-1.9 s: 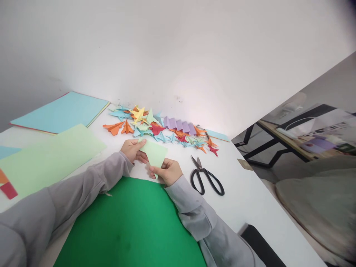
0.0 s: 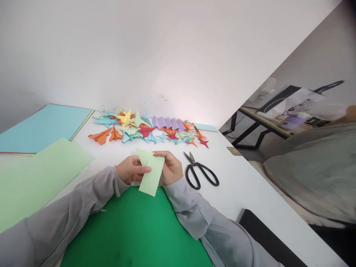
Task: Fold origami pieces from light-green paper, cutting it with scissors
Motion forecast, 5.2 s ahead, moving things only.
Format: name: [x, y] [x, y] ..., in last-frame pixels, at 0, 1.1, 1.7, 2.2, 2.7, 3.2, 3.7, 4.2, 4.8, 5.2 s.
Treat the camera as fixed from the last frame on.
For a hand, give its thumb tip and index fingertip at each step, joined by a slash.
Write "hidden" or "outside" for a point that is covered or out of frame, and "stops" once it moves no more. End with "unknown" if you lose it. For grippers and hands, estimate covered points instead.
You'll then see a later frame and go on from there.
light-green origami paper: [151, 170] [130, 146] [130, 147] [134, 148] [137, 151] stops
black-handled scissors: [199, 171] [177, 164] [160, 184] [160, 184] [162, 182] [163, 183] [164, 184] [163, 183] [165, 185] [165, 186]
left hand: [153, 169]/[154, 162] [136, 151]/[139, 143] [137, 151]/[141, 144] [142, 154]/[143, 148] [149, 160]/[147, 156] [150, 162]/[150, 160] [148, 161]/[148, 159] stops
right hand: [158, 157]/[155, 155] [183, 168]/[175, 162] [171, 164]/[145, 172] [169, 164]/[146, 171] [167, 174]/[152, 172] [174, 165]/[149, 174] [173, 166]/[146, 170] [171, 165]/[148, 174] [172, 166]/[148, 171] [175, 165]/[149, 171]

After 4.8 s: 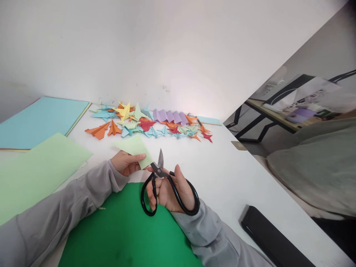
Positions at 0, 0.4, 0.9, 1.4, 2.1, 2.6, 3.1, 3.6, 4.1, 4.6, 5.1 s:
light-green origami paper: [135, 146] [134, 146] [133, 146] [135, 149] [136, 150] [136, 149] [138, 148] [140, 150] [141, 150] [145, 153] [140, 177]
black-handled scissors: [166, 183] [165, 184] [165, 184] [165, 185] [165, 186] [166, 185] [167, 184] [166, 185] [167, 183] [178, 179] [178, 193]
left hand: [148, 156]/[148, 152] [147, 156]/[148, 154] [145, 157]/[146, 150] [148, 160]/[149, 156] [148, 162]/[150, 157] [147, 160]/[150, 155] [144, 151]/[148, 146] [148, 154]/[149, 150] [146, 152]/[150, 151] [134, 145]/[142, 148] [142, 175]/[146, 178]
right hand: [173, 162]/[148, 168] [176, 162]/[149, 168] [177, 162]/[149, 175] [175, 164]/[147, 167] [174, 164]/[145, 164] [176, 162]/[146, 165] [174, 161]/[148, 160] [177, 163]/[149, 163] [181, 163]/[152, 164] [184, 157]/[155, 163] [179, 164]/[151, 179]

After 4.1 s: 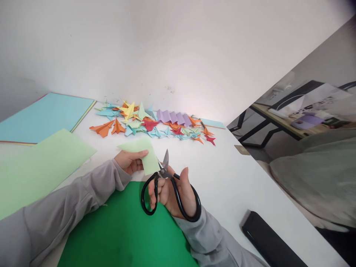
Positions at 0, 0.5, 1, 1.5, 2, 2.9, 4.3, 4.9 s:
light-green origami paper: [144, 149] [147, 153] [142, 176] [144, 178] [143, 177] [147, 176] stops
black-handled scissors: [169, 184] [179, 180] [179, 194] [178, 193] [179, 192] [177, 190] [176, 188] [175, 187]
left hand: [148, 152]/[153, 150] [137, 144]/[145, 147] [144, 175]/[148, 177] [145, 175]/[149, 179] [144, 174]/[147, 179] [146, 172]/[149, 178] stops
right hand: [184, 164]/[154, 164] [187, 159]/[157, 163] [181, 166]/[153, 178] [181, 165]/[150, 180] [184, 165]/[152, 177] [182, 165]/[150, 177] [184, 163]/[150, 170] [185, 163]/[150, 171]

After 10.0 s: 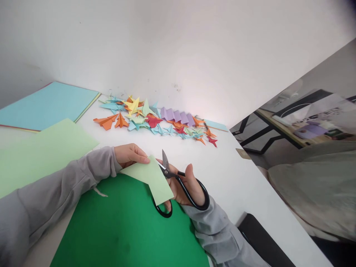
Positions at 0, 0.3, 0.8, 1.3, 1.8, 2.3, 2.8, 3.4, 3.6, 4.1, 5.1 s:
light-green origami paper: [152, 176] [152, 176] [152, 177] [150, 180] [151, 176] [162, 179] [162, 179] [161, 168] [159, 166] [161, 162] [150, 155]
black-handled scissors: [175, 182] [174, 182] [175, 182] [173, 184] [187, 169] [195, 159] [200, 165] stops
light-green paper offcut: hidden hidden hidden hidden hidden [147, 179] [145, 181] [75, 165] [75, 147] [76, 150] [76, 150]
left hand: [151, 163]/[152, 167] [150, 163]/[152, 167] [151, 163]/[151, 168] [149, 168]/[149, 172] [149, 164]/[149, 169] [146, 168]/[154, 164] [150, 169]/[152, 162] [95, 155]/[89, 156] [86, 151]/[87, 144] [157, 151]/[152, 152] [144, 151]/[145, 145]
right hand: [186, 160]/[152, 161] [185, 160]/[151, 161] [189, 160]/[151, 160] [185, 162]/[150, 163] [191, 155]/[174, 151] [191, 162]/[195, 153] [181, 161]/[179, 158] [169, 165]/[166, 167] [169, 162]/[167, 164] [166, 161]/[169, 167] [168, 154]/[158, 147]

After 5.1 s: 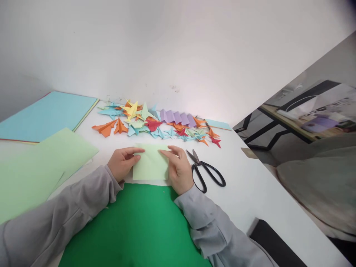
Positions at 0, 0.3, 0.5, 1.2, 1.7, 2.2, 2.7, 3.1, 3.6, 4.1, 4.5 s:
light-green origami paper: [151, 162] [149, 158] [151, 157] [152, 162] [152, 157] [153, 155] [152, 156] [152, 156] [152, 157] [153, 161] [153, 162]
left hand: [144, 158]/[145, 151] [143, 155]/[143, 148] [146, 161]/[145, 157] [151, 169]/[151, 161] [150, 166]/[151, 161] [151, 164]/[150, 157] [153, 165]/[151, 158] [153, 162]/[150, 159] [151, 162]/[146, 152] [152, 162]/[148, 156] [152, 164]/[149, 156]
right hand: [169, 160]/[159, 153] [162, 164]/[154, 157] [162, 163]/[156, 157] [156, 176]/[159, 161] [157, 170]/[156, 164] [158, 163]/[159, 165] [156, 164]/[158, 169] [156, 163]/[158, 165] [156, 163]/[161, 154] [159, 160]/[158, 161] [158, 161]/[158, 162]

